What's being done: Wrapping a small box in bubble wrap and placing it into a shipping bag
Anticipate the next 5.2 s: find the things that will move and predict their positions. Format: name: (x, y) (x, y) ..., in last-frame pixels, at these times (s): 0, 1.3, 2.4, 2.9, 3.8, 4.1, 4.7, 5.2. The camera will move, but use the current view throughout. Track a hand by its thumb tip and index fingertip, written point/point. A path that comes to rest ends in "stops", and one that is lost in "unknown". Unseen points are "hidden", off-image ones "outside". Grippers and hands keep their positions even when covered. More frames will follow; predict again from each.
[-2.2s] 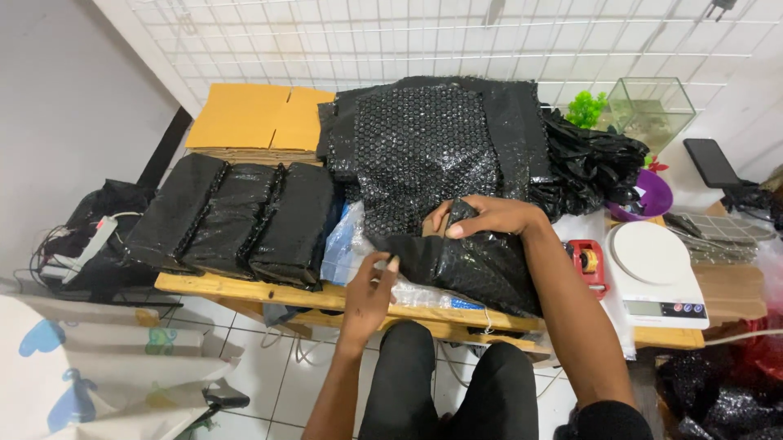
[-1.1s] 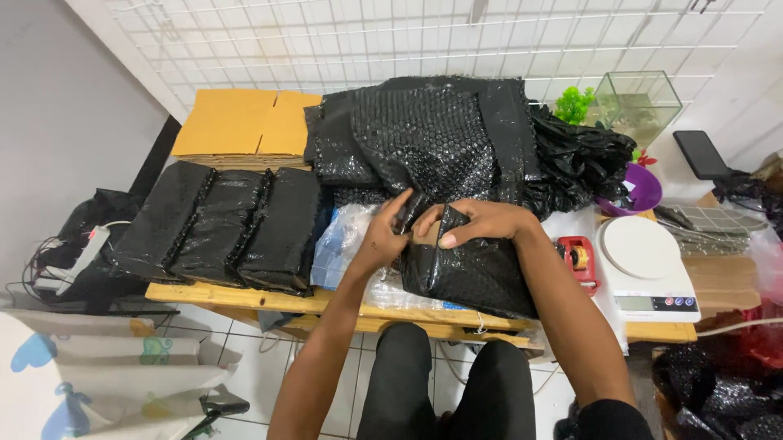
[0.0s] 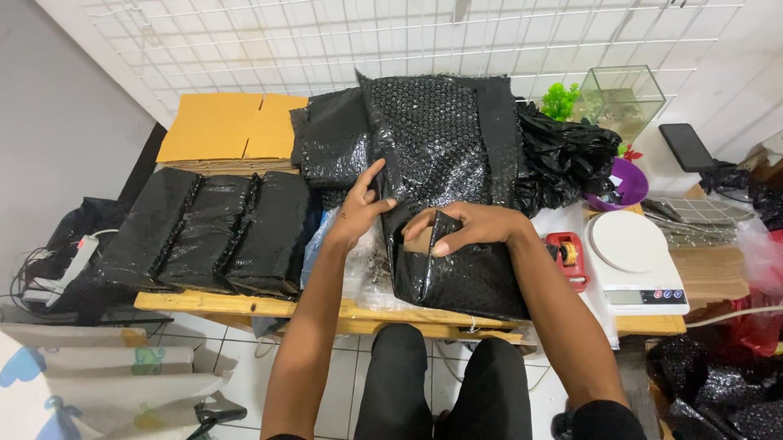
small brown cardboard box: (421, 242) (398, 259) (399, 257) (401, 255) (405, 251) (408, 251) (404, 255) hidden
left hand: (393, 202)/(382, 161) (418, 158)/(389, 120) (412, 113)/(417, 88) (414, 141)/(390, 97) (396, 248)/(398, 212) (400, 235)/(409, 210) (410, 233)/(405, 184) (404, 215)/(410, 187)
right hand: (433, 254)/(408, 239) (402, 275)/(385, 252) (405, 268)/(387, 248) (401, 259)/(388, 243) (414, 263)/(393, 242) (418, 263)/(395, 241) (416, 267)/(391, 245) (393, 272)/(385, 241)

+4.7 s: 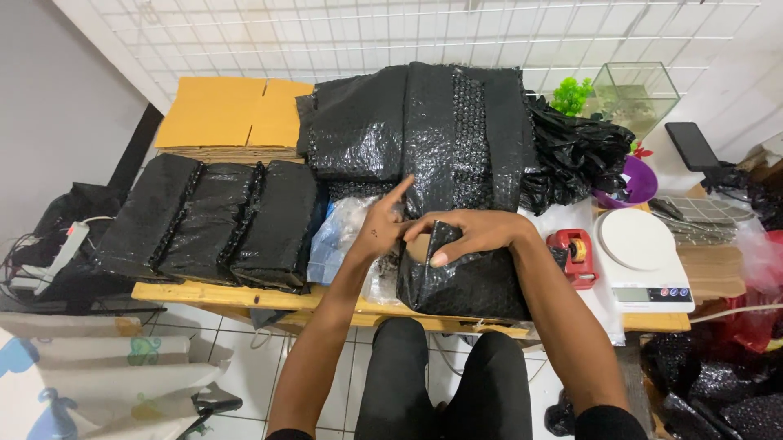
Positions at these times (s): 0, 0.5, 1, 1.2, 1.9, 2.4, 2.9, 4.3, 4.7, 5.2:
black bubble wrap sheet: (462, 205) (457, 206) (452, 203) (453, 202) (452, 202) (448, 195) (456, 196) stops
left hand: (420, 226)/(415, 176) (413, 207)/(419, 178) (401, 196)/(407, 187) (404, 188)/(411, 183) (458, 243)/(458, 234) (477, 213)/(471, 203) (504, 237)/(498, 231) (506, 246)/(472, 254) (505, 233)/(466, 244) (465, 177)/(466, 194)
right hand: (432, 260)/(404, 238) (405, 265)/(395, 234) (388, 240)/(405, 242) (388, 238)/(413, 237) (396, 199)/(398, 211) (479, 130)/(465, 139) (534, 107)/(522, 114) (485, 198)/(509, 194) (482, 189)/(505, 175) (461, 208)/(467, 195)

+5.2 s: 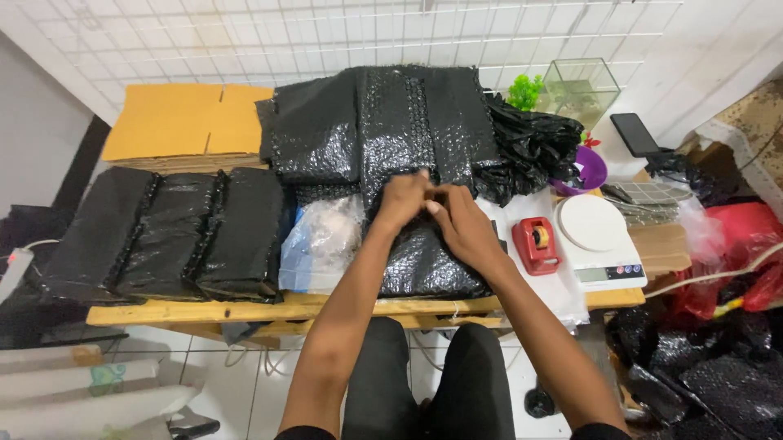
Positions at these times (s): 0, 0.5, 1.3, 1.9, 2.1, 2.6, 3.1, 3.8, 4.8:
black bubble wrap sheet: (422, 196) (418, 201) (416, 210) (420, 219) (419, 226) (422, 219) (425, 225) (427, 232) (427, 247)
left hand: (431, 175)/(433, 192) (388, 200)/(357, 190) (370, 225)/(370, 196) (376, 230)/(383, 220) (374, 236)/(383, 224) (373, 235)/(382, 209) (369, 233)/(371, 187) (373, 230)/(388, 226) (373, 279)/(378, 256)
right hand: (429, 205)/(434, 192) (425, 215)/(433, 208) (400, 243)/(396, 234) (388, 256)/(387, 236) (409, 238)/(399, 225) (463, 196)/(470, 167) (476, 199)/(479, 211) (481, 227)/(485, 222) (491, 254)/(485, 254)

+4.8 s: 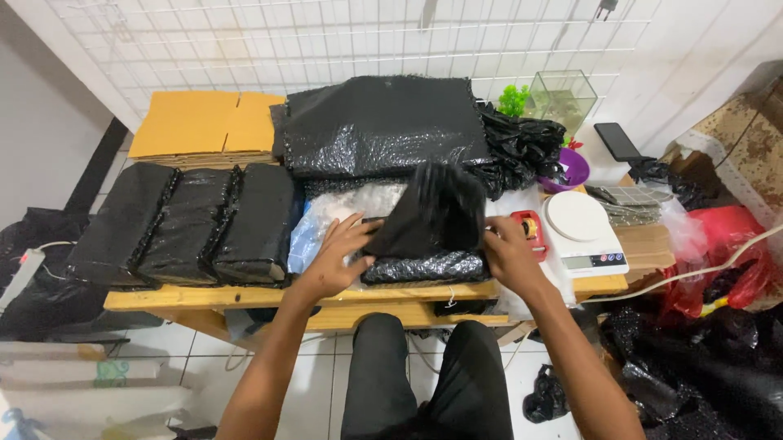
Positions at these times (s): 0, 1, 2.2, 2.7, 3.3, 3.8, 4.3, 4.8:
black bubble wrap sheet: (426, 232) (426, 263) (428, 270) (427, 254) (429, 251) (430, 255) (430, 251) (430, 243)
left hand: (376, 260)/(381, 240) (378, 293)/(358, 255) (376, 291)/(365, 322) (380, 295)/(368, 316) (379, 291)/(369, 268) (380, 255)/(366, 252) (399, 287)/(390, 261) (395, 280)/(386, 254)
right hand: (485, 240)/(479, 240) (477, 279)/(478, 238) (486, 277)/(491, 282) (482, 282)/(500, 265) (480, 277)/(490, 257) (493, 244)/(511, 232) (483, 245)/(483, 242) (474, 266)/(472, 236)

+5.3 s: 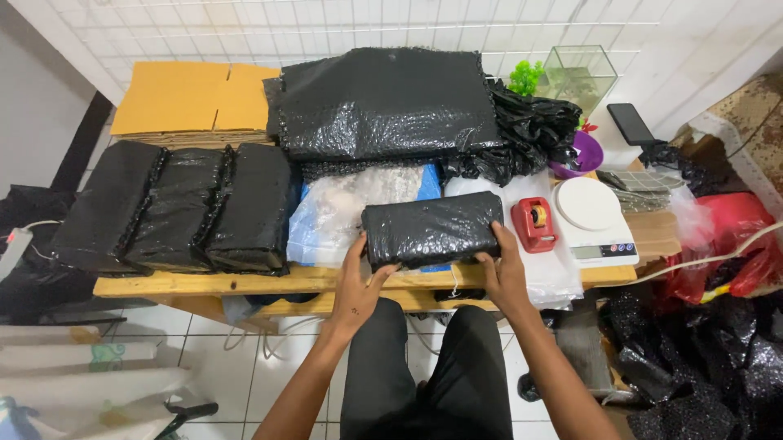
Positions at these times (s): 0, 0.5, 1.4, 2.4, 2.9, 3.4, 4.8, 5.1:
left hand: (390, 267)/(364, 233) (388, 215)/(370, 211) (421, 270)/(411, 207) (424, 268)/(425, 210) (423, 268)/(429, 215) stops
right hand: (480, 253)/(495, 223) (474, 214)/(485, 195) (458, 275)/(464, 204) (461, 268)/(462, 217) (541, 225)/(543, 218) (544, 231)/(545, 230) (549, 243)/(549, 245) (551, 243)/(550, 246)

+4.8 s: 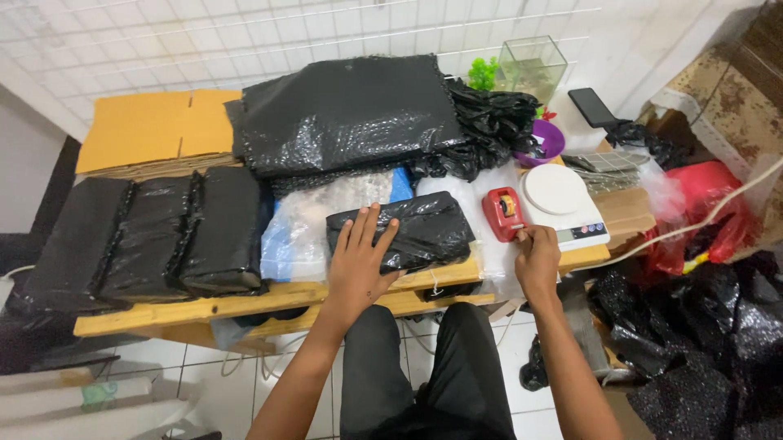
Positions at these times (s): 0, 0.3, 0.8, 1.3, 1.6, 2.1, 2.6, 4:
left hand: (400, 271)/(398, 220) (401, 271)/(397, 220) (398, 270)/(393, 221) (396, 269)/(393, 222) (396, 269)/(394, 222) (398, 270)/(393, 221) (414, 274)/(397, 215) (389, 278)/(349, 214)
right hand: (522, 232)/(523, 235) (524, 232)/(524, 235) (456, 223)/(452, 220) (410, 224)/(405, 207) (402, 220)/(406, 202) (400, 219)/(409, 199) (403, 221)/(412, 204) (421, 212)/(423, 187)

